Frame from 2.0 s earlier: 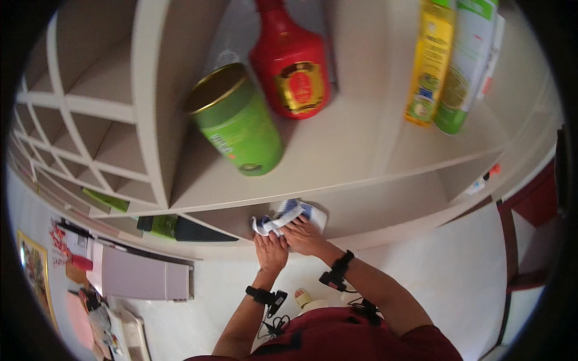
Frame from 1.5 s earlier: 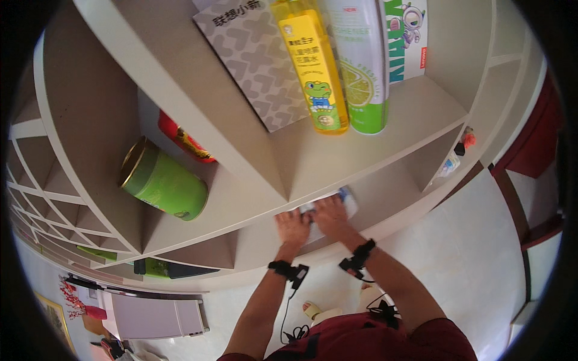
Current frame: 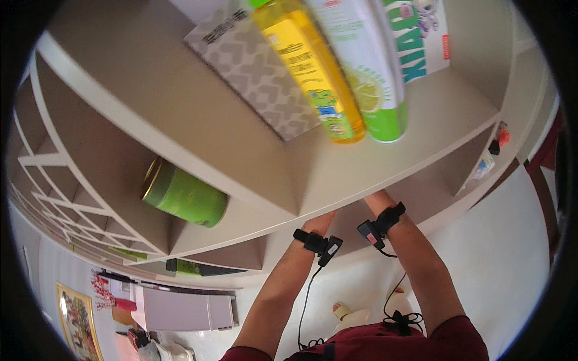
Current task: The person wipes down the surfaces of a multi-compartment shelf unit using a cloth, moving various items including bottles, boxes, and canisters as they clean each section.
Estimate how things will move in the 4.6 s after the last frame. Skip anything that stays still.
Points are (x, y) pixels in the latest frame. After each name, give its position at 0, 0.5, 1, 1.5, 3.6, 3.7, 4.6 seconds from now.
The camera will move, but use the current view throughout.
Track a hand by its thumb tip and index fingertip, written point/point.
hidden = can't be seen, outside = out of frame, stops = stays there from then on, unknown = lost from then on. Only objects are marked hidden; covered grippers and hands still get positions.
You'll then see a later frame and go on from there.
white and blue cloth: hidden hidden hidden (412, 190) (337, 278) (330, 286) (318, 296)
round green canister with gold lid: (184, 193) (184, 193) (184, 193) (184, 193) (194, 225) (198, 242) (275, 299)
left hand: (339, 188)/(337, 177) (297, 212)/(292, 202) (298, 222)/(293, 213) (398, 209)/(395, 196) (234, 236)/(182, 211) (239, 252)/(184, 224) (301, 314)/(268, 282)
right hand: (350, 162)/(352, 149) (294, 196)/(294, 185) (306, 223)/(301, 214) (417, 181)/(420, 168) (308, 270)/(314, 271) (302, 278)/(307, 276) (288, 288)/(291, 265)

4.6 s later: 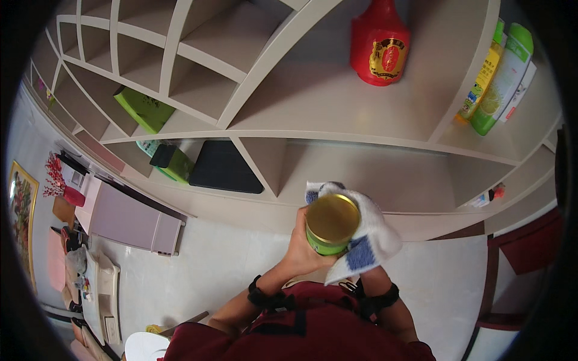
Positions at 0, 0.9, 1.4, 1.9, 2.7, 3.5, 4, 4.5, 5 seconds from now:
white and blue cloth: (366, 235) (350, 244) (343, 246) (343, 224) (349, 216) (339, 235) (355, 244) (343, 215) (353, 221)
round green canister with gold lid: (331, 225) (320, 212) (310, 211) (314, 200) (323, 221) (309, 203) (314, 218) (316, 213) (317, 182)
left hand: (341, 251)/(320, 206) (325, 232)/(295, 197) (329, 231)/(292, 189) (323, 220)/(285, 188) (336, 244)/(323, 197) (312, 215)/(299, 191) (326, 237)/(309, 193) (336, 231)/(308, 194) (333, 185)/(308, 163)
right hand: (339, 218)/(344, 196) (320, 219)/(326, 201) (325, 241)/(324, 230) (317, 234)/(333, 205) (333, 212)/(336, 193) (311, 231)/(322, 207) (324, 226)/(312, 232) (325, 227)/(328, 215) (338, 217)/(340, 206)

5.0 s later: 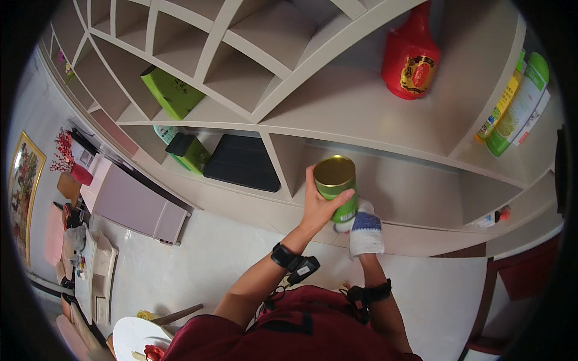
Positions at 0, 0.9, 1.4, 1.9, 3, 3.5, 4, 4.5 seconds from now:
white and blue cloth: (365, 229) (369, 239) (372, 236) (374, 234) (360, 222) (332, 225) (333, 228) (339, 218)
round green canister with gold lid: (337, 187) (326, 157) (319, 156) (322, 158) (319, 151) stops
green tea tin with white flowers: (191, 153) (191, 153) (191, 153) (191, 153) (191, 153) (191, 150) (186, 149) (257, 219)
left hand: (353, 191)/(331, 167) (336, 167)/(309, 151) (333, 159)/(304, 154) (334, 164)/(310, 158) (285, 218)/(289, 210) (203, 157)/(183, 158) (199, 155)/(180, 155) (260, 229)/(244, 199)
right hand: (351, 224)/(355, 213) (357, 243)/(354, 243) (363, 236)/(362, 234) (367, 235)/(367, 231) (342, 222)/(342, 208) (320, 207)/(319, 201) (319, 220)/(320, 201) (328, 228)/(323, 210)

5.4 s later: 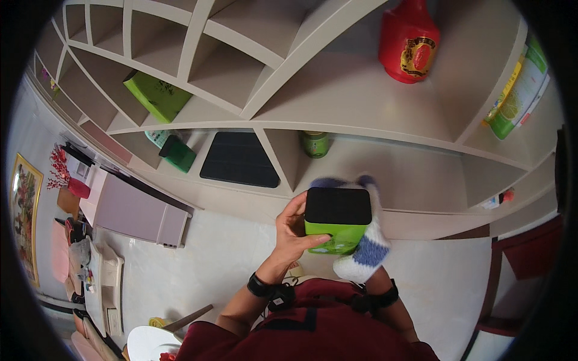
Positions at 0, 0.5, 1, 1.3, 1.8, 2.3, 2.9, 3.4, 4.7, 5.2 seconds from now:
white and blue cloth: (370, 235) (361, 216) (371, 211) (366, 224) (360, 230) (350, 208) (356, 231) (367, 230) (369, 226) (362, 210)
green tea tin with white flowers: (337, 221) (329, 229) (333, 208) (336, 202) (340, 203) (331, 191) (339, 194) (345, 202) (327, 207) (329, 194)
left hand: (330, 241)/(315, 193) (339, 249)/(339, 210) (322, 219)/(312, 189) (325, 210)/(311, 183) (321, 205)/(313, 189) (324, 202)/(311, 175) (347, 224)/(309, 177) (348, 225)/(317, 179) (319, 208)/(308, 178) (329, 204)/(308, 179)
right hand: (354, 231)/(347, 212) (350, 230)/(357, 205) (346, 232)/(356, 210) (345, 228)/(355, 203) (345, 225)/(353, 202) (323, 226)/(343, 183) (357, 213)/(353, 200) (370, 219)/(366, 206) (358, 219)/(357, 203) (350, 226)/(357, 205)

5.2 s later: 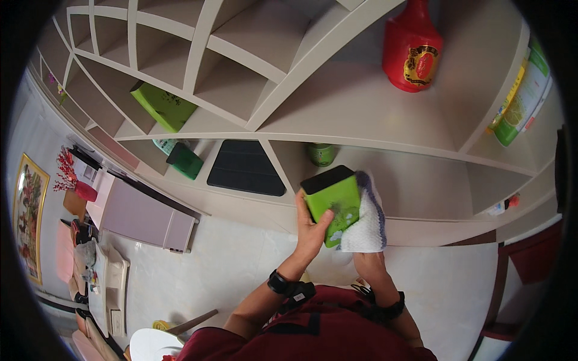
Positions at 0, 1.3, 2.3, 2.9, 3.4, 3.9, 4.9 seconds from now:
white and blue cloth: (367, 218) (387, 193) (382, 160) (383, 164) (397, 167) (396, 179) (369, 190)
green tea tin with white flowers: (332, 204) (353, 184) (345, 153) (349, 148) (317, 157) (317, 157) (347, 162)
left hand: (333, 213)/(313, 188) (356, 188)/(346, 159) (352, 166)/(324, 154) (362, 167)/(345, 158) (225, 193)/(225, 190) (190, 133)/(138, 137) (344, 196)/(340, 168)
right hand: (354, 235)/(362, 213) (371, 192)/(377, 169) (374, 155)/(378, 149) (375, 160)/(381, 155) (402, 161)/(403, 157) (393, 168)/(398, 161) (359, 170)/(368, 168)

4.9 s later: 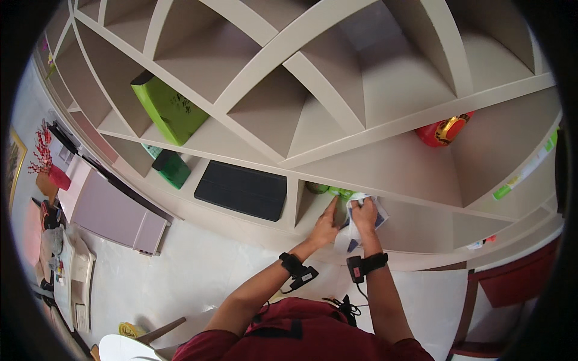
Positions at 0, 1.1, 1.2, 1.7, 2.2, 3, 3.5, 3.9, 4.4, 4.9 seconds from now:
white and blue cloth: (359, 221) (366, 218) (367, 225) (336, 251) (368, 271) (352, 282) (387, 236) (380, 249) (363, 258) (344, 282)
large green tea tin with black lettering: (170, 107) (163, 102) (139, 117) (304, 239) (332, 264) (328, 240) (354, 255) (347, 256) (345, 249) (333, 259)
left hand: (336, 225)/(335, 198) (180, 109)/(151, 102) (163, 122)/(137, 121) (311, 265)/(285, 235) (317, 264)/(322, 241) (334, 259)/(312, 234) (350, 274)/(330, 244) (340, 277)/(341, 249) (344, 264)/(328, 237) (338, 271)/(326, 229)
right hand: (352, 201)/(360, 200) (381, 206)/(383, 198) (389, 216)/(388, 205) (305, 282)/(323, 244) (367, 248)/(353, 233) (326, 272)/(332, 256) (355, 264)/(370, 240) (370, 254)/(373, 243) (362, 256)/(360, 244) (353, 253)/(342, 249)

